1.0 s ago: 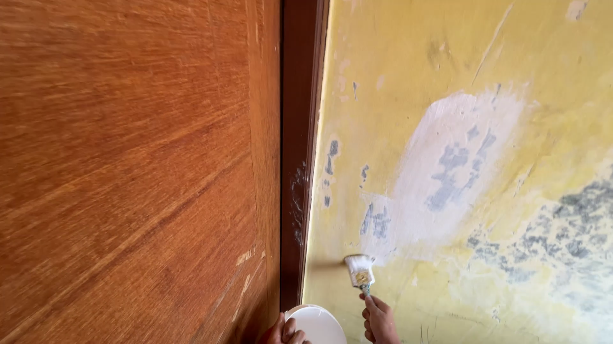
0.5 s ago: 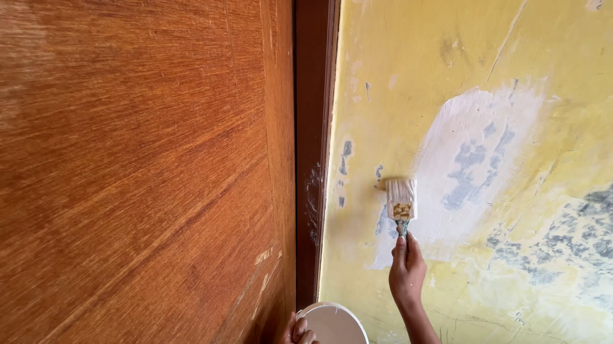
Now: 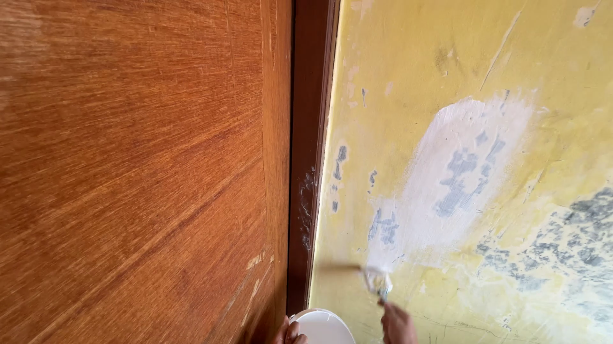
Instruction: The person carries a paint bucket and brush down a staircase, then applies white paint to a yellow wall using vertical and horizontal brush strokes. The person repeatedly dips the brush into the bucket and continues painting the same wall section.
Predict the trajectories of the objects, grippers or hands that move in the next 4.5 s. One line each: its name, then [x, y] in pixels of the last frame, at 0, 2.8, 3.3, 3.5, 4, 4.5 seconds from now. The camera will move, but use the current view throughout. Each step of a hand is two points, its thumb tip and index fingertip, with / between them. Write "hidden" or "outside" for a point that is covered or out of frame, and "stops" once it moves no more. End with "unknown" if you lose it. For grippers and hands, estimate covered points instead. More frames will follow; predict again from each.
paintbrush with green handle: [380, 289] hidden hidden hidden [394, 192] [396, 194]
orange and white paint bucket: [322, 332] hidden hidden hidden [326, 307] [345, 304]

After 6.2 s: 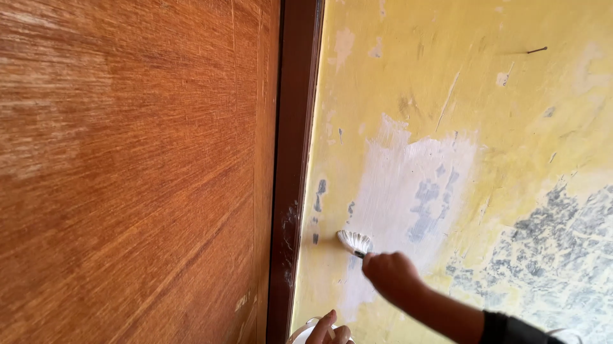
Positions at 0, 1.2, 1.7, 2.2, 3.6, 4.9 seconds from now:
paintbrush with green handle: [359, 249] [399, 153] [378, 236] [352, 253] outside outside
orange and white paint bucket: [314, 334] hidden hidden outside outside outside
right hand: [383, 264]/[381, 260] [414, 185]/[407, 169] [401, 237]/[392, 237] [367, 276]/[362, 261] outside outside

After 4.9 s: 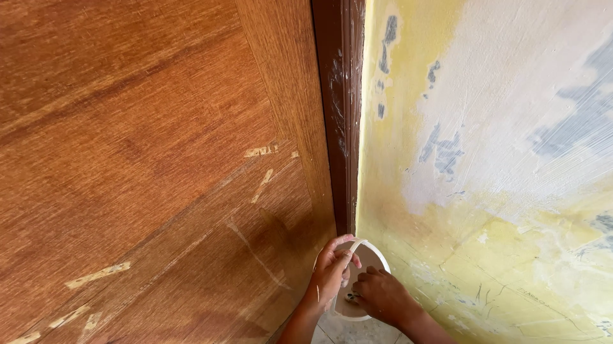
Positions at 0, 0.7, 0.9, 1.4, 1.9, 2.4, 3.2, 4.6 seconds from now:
paintbrush with green handle: [352, 298] [355, 305] [355, 309] [368, 321] [378, 299] [386, 281] [380, 281] [374, 285]
orange and white paint bucket: [354, 277] [357, 280] [360, 285] [374, 294] [384, 267] [385, 263] [398, 265] [401, 264]
left hand: [349, 252]/[353, 238] [355, 254]/[356, 243] [351, 255]/[353, 246] [371, 288]/[365, 270] [372, 298]/[373, 294] [376, 279]/[375, 281] [372, 283]/[365, 281] [367, 289]/[356, 290]
right hand: [353, 301]/[363, 296] [387, 283]/[398, 261] [392, 291]/[395, 276] [409, 299]/[411, 300] [414, 287]/[420, 279] [411, 286]/[414, 279] [425, 284]/[432, 279] [423, 283]/[426, 281]

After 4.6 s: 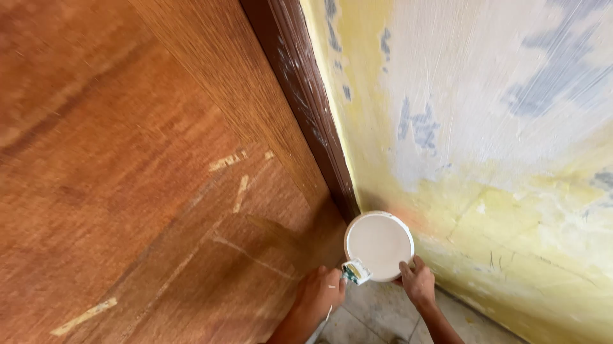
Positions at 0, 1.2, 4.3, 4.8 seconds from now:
paintbrush with green handle: [351, 273] [356, 280] [438, 101] [486, 45]
left hand: [345, 278]/[335, 281] [339, 281]/[339, 301] [428, 113]/[421, 148] [469, 62]/[457, 103]
right hand: [401, 261]/[405, 258] [412, 270]/[422, 263] unknown

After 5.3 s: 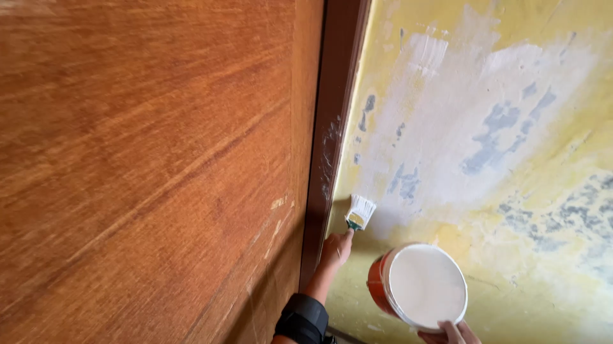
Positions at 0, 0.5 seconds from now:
paintbrush with green handle: [354, 222] [364, 186]
left hand: [352, 228]/[348, 246] [362, 192]/[366, 216]

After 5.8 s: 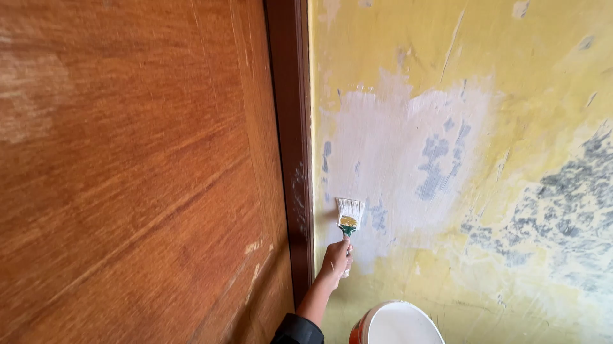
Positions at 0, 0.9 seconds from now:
paintbrush with green handle: [348, 225] [363, 272]
left hand: [345, 232]/[348, 250] [347, 280]/[335, 293]

